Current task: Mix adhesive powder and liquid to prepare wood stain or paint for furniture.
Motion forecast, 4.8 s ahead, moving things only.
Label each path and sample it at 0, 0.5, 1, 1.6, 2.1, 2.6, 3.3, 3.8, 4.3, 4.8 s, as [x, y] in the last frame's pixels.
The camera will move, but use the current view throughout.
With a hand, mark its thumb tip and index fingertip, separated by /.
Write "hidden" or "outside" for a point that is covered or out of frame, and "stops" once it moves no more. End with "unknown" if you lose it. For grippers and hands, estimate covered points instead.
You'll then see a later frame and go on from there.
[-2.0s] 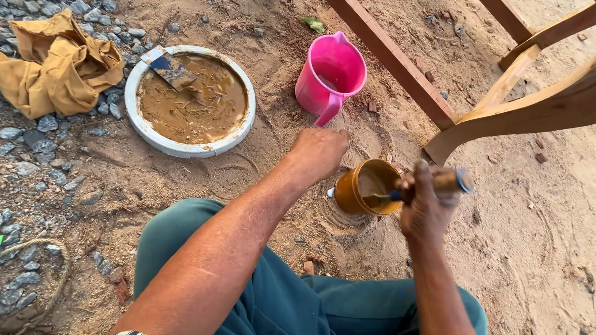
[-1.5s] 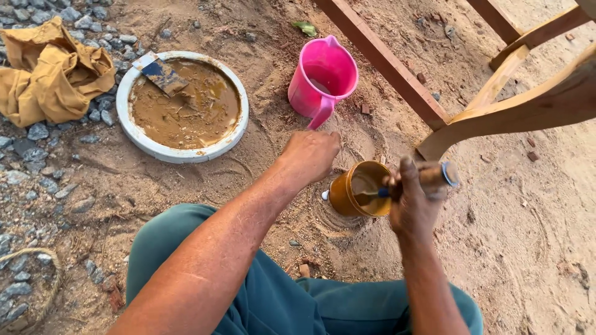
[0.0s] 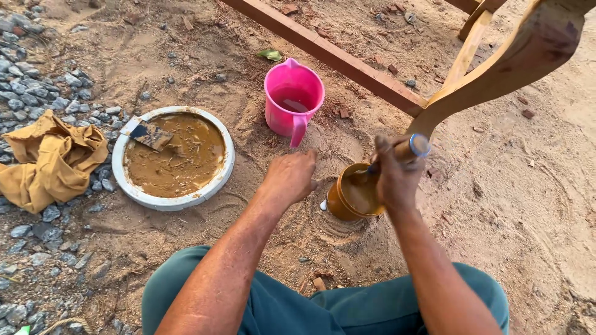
wooden-handled chisel with blue ring: [395, 156] [397, 157] [416, 154] [410, 150] [417, 144] [419, 149] [410, 144] [420, 136] [416, 165] [393, 191]
left hand: [310, 184]/[306, 162] [312, 184]/[306, 164] [309, 185]/[306, 165] [346, 223]/[343, 155] [355, 223]/[350, 151] [356, 221]/[355, 154] [355, 224]/[346, 150] [350, 223]/[344, 150] [350, 224]/[342, 152] [344, 226]/[338, 152]
right hand: [382, 143]/[391, 149] [385, 144]/[393, 149] [399, 139]/[406, 145] [390, 137]/[395, 147] [392, 134]/[398, 143] [396, 139]/[402, 144] [387, 134]/[395, 140] [394, 126]/[402, 136] [391, 152]/[397, 158] [370, 175]/[376, 177]

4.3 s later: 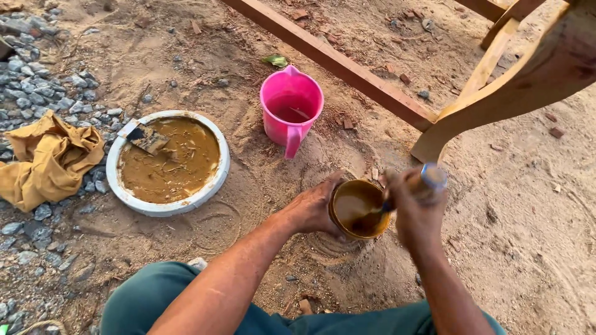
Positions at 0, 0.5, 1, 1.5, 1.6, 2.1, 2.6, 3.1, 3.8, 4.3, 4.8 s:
wooden-handled chisel with blue ring: [412, 190] [383, 217] [362, 189] [385, 164] [364, 185] [387, 164] [415, 186] [386, 223] [398, 216] [387, 210] [368, 193]
orange-brown mixing cup: [359, 209] [353, 209] [344, 211] [354, 210] [345, 212] [355, 211] [356, 210] [354, 210] [354, 210] [352, 210] [343, 211]
right hand: [384, 175]/[391, 181] [360, 198]/[366, 200] [341, 175]/[352, 182] [364, 152]/[374, 159] [345, 168]/[353, 175] [368, 149]/[378, 159] [392, 168]/[402, 176] [364, 206]/[374, 206] [373, 200]/[382, 202] [370, 193]/[381, 195] [351, 178]/[362, 181]

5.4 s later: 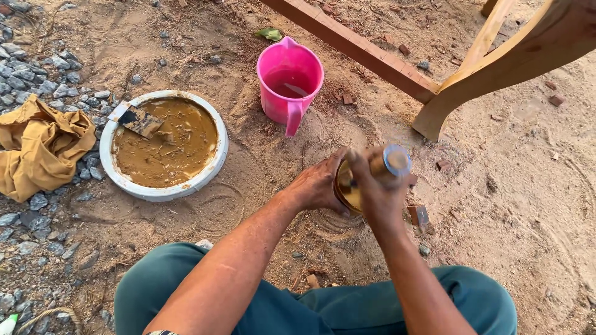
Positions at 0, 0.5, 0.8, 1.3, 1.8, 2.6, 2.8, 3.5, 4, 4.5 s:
wooden-handled chisel with blue ring: [377, 167] [391, 144] [404, 187] [382, 171] [392, 143] [379, 165] [377, 156] [425, 146] [391, 118] [405, 178]
orange-brown mixing cup: [350, 186] [357, 185] [359, 185] [351, 185] [359, 184] [375, 199] [368, 196] [359, 181] [368, 188] [352, 185]
left hand: [346, 220]/[344, 144] [346, 220]/[344, 145] [345, 220]/[343, 144] [345, 220]/[343, 143] [345, 219]/[346, 143] [411, 174]/[402, 141] [409, 155]/[395, 150] [455, 136]/[436, 132] [420, 107]/[406, 105] [434, 164]/[413, 162]
right hand: [357, 152]/[366, 157] [374, 131]/[382, 138] [377, 166]/[386, 171] [355, 156]/[365, 159] [370, 129]/[380, 136] [371, 213]/[416, 147] [363, 229]/[403, 163] [361, 217]/[398, 168] stops

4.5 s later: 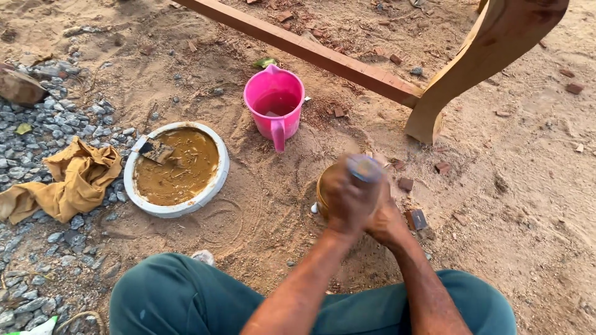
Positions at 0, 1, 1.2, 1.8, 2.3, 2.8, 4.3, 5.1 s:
wooden-handled chisel with blue ring: [359, 177] [328, 140] [369, 122] [327, 148] [387, 185] [351, 130] [355, 128] [363, 127]
orange-brown mixing cup: [332, 191] [349, 194] [345, 193] [355, 194] [340, 191] [357, 202] stops
left hand: [382, 160]/[367, 161] [355, 126]/[344, 129] [389, 112]/[374, 113] [349, 132]/[338, 135] [410, 169]/[390, 169] [371, 115]/[360, 118] [374, 118]/[363, 115] [384, 118]/[372, 116]
right hand: [341, 218]/[372, 172] [352, 224]/[375, 173] [351, 222]/[374, 173] [353, 223]/[379, 174] [371, 206]/[393, 170] [377, 204]/[401, 172] [383, 200]/[400, 173] [384, 201]/[398, 176]

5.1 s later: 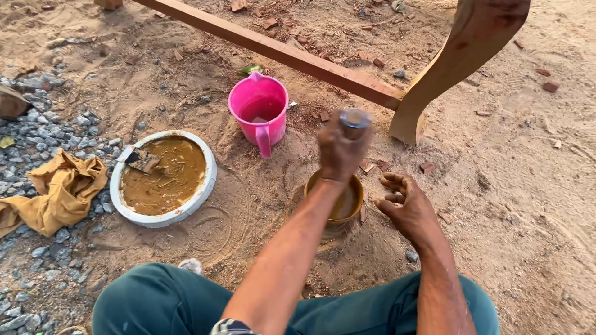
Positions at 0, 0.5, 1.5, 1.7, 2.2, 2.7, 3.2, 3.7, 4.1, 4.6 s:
wooden-handled chisel with blue ring: [350, 131] [311, 168] [343, 140] [393, 179] [338, 142] [337, 191] [380, 164] [343, 147] [360, 195] [367, 149]
left hand: [369, 123]/[358, 121] [335, 155]/[325, 157] [362, 128]/[352, 127] [404, 166]/[387, 162] [354, 130]/[344, 130] [357, 176]/[346, 180] [398, 155]/[381, 152] [360, 135]/[350, 134] [385, 182]/[369, 177] [383, 139]/[373, 139]

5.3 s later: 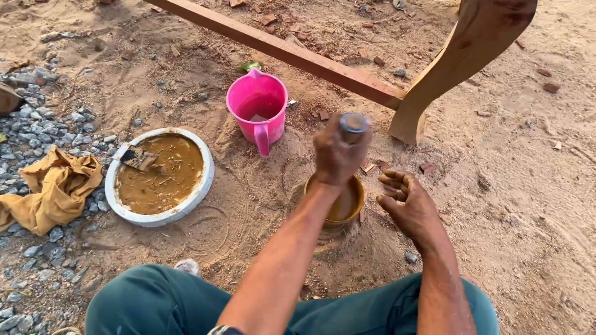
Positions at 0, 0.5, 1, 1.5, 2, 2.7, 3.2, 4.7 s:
wooden-handled chisel with blue ring: [350, 135] [323, 176] [386, 171] [327, 137] [316, 183] [344, 192] [361, 145] [351, 137]
left hand: [369, 126]/[357, 125] [345, 161]/[340, 164] [405, 163]/[386, 159] [347, 125]/[337, 127] [338, 166]/[329, 170] [368, 178]/[356, 177] [380, 133]/[368, 131] [372, 128]/[362, 128]

